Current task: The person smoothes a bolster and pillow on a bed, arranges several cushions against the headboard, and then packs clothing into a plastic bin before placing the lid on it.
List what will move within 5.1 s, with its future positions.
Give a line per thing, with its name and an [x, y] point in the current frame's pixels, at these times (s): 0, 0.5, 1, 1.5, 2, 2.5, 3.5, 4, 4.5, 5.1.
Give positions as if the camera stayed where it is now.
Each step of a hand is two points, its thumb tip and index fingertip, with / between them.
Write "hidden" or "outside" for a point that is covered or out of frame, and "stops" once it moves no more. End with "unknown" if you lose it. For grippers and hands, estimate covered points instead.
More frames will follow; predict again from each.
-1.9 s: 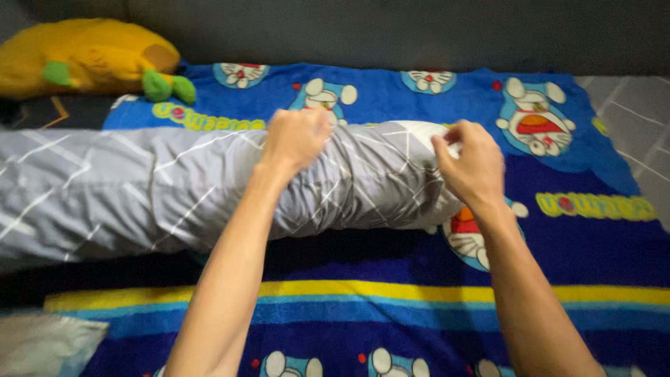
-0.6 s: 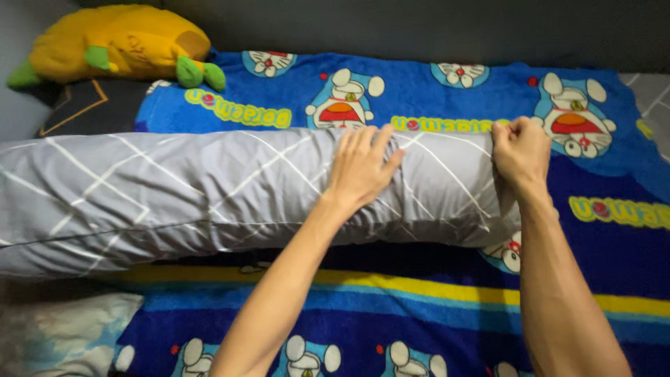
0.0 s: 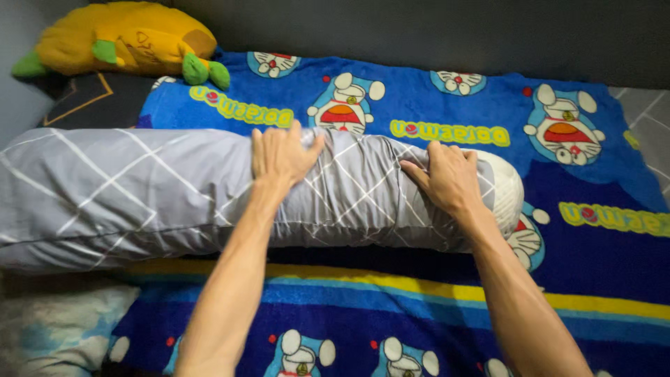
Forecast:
grey bolster with white lines: [251, 194] [288, 160] [324, 171] [320, 183] [326, 192] [328, 195] [384, 163] [377, 167] [362, 173] [384, 172]
left hand: [324, 132]/[296, 134] [336, 136]/[316, 118] [350, 144]/[340, 128] [361, 151]/[350, 132] [452, 185]/[442, 161] [454, 181]/[440, 169] [441, 167]/[410, 138] [438, 166]/[428, 133] [474, 172]/[470, 140] [578, 206]/[581, 149]
right hand: [404, 165]/[432, 157] [423, 189]/[446, 171] [416, 153]/[435, 164] [527, 161]/[536, 172] [522, 194]/[535, 206] [547, 185]/[561, 185] [546, 173]/[554, 175] [572, 176]/[567, 183] [583, 190]/[603, 179] [622, 217]/[645, 212]

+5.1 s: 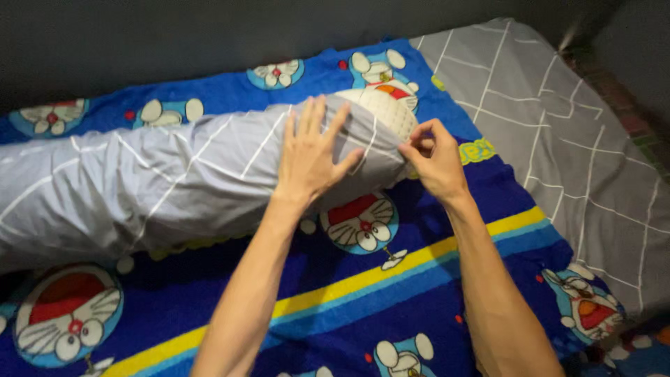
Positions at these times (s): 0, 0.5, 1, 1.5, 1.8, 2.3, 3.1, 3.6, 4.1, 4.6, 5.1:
grey bolster with white lines: [183, 183] [200, 177] [181, 197] [186, 203] [186, 205] [193, 197] [195, 196] [182, 222] [165, 199] [155, 187] [141, 203]
left hand: [361, 153]/[343, 104] [355, 148]/[328, 106] [351, 182]/[338, 138] [296, 167]/[273, 137] [311, 156]/[289, 128] [326, 144]/[312, 122] [178, 161]/[155, 143] [166, 150]/[148, 142] [168, 152]/[134, 149] [169, 143]/[148, 137] [244, 167]/[230, 136]
right hand: [401, 149]/[414, 140] [406, 195]/[408, 196] [381, 122]/[387, 121] [393, 116]/[402, 121] [414, 124]/[434, 120] [418, 152]/[425, 135] [313, 143]/[323, 123] [293, 126]/[314, 117] [290, 136]/[321, 134] [307, 144]/[326, 136] [387, 136]/[397, 151]

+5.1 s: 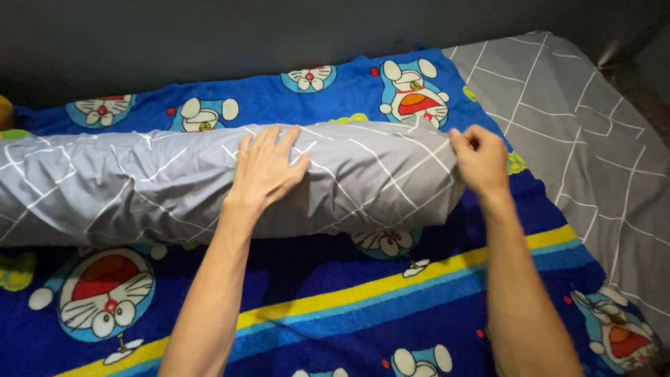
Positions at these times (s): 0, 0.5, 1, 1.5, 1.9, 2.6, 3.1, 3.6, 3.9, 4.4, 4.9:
grey bolster with white lines: [215, 185] [233, 203] [243, 211] [263, 180] [280, 166] [267, 178] [233, 170] [268, 173] [287, 167] [283, 151] [270, 151]
left hand: [309, 157]/[296, 127] [362, 187]/[349, 150] [255, 169]/[241, 154] [74, 180]/[35, 163] [7, 162]/outside [91, 187]/[65, 157] [189, 181]/[169, 147] [178, 222]/[147, 167] [132, 211]/[133, 154] [162, 204]/[133, 152] [155, 172]/[130, 141]
right hand: [448, 133]/[456, 149] [445, 148]/[462, 167] [362, 139]/[374, 125] [289, 155]/[298, 128] [215, 153]/[222, 120] [265, 176]/[267, 134] [341, 170]/[357, 127] [308, 213]/[317, 155] [324, 184]/[312, 149] [323, 161]/[310, 130] [287, 151]/[289, 110]

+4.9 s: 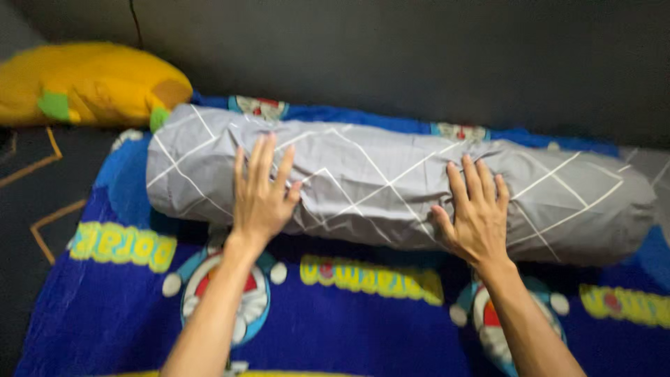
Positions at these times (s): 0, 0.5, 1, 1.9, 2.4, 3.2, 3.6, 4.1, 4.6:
grey bolster with white lines: [396, 188] [408, 182] [413, 151] [392, 118] [378, 130] [397, 194] stops
left hand: [301, 185]/[293, 151] [357, 181]/[353, 149] [369, 151]/[364, 120] [307, 120]/[288, 95] [316, 131]/[305, 102] [308, 250]/[300, 217] [246, 321]/[237, 285] outside outside
right hand: [432, 207]/[453, 166] [423, 203]/[437, 169] [416, 165]/[433, 131] [502, 132]/[519, 100] [536, 136]/[553, 109] [423, 244]/[428, 211] [348, 295]/[349, 260] outside/[122, 365] outside

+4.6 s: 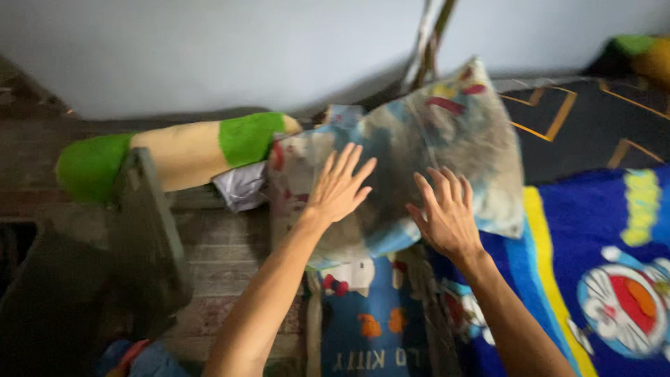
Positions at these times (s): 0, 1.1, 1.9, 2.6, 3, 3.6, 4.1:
faded cartoon-print pillow: [398, 173] [403, 184] [520, 247] outside outside outside outside
left hand: [369, 189]/[372, 158] [319, 187]/[282, 162] [434, 189]/[407, 137] outside outside outside outside
right hand: [409, 207]/[418, 173] [376, 177]/[390, 173] [533, 228]/[568, 241] outside outside outside outside

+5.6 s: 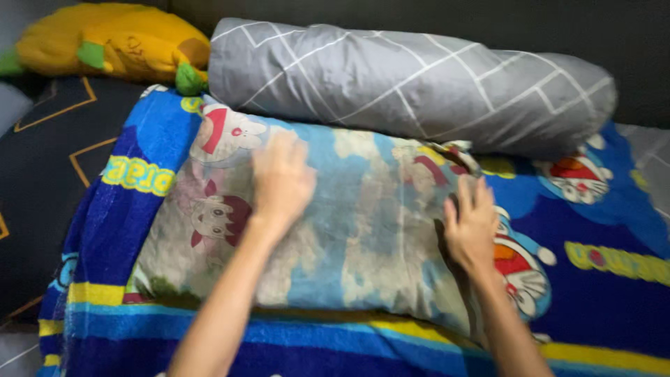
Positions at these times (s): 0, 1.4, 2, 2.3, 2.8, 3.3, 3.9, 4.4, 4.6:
faded cartoon-print pillow: [319, 220] [337, 306] stops
left hand: [310, 175]/[303, 149] [532, 363]/[537, 324] outside/[546, 345] [545, 349]/[539, 311] [536, 312]/[534, 280] [469, 243]/[455, 207] [306, 213]/[292, 179] [275, 223]/[260, 192] [254, 242]/[242, 209]
right hand: [447, 205]/[463, 179] [582, 368]/[600, 342] outside outside/[609, 359] [556, 324]/[574, 295] [476, 268]/[486, 234] [420, 236]/[427, 199] [367, 258]/[372, 221] [336, 257]/[341, 217]

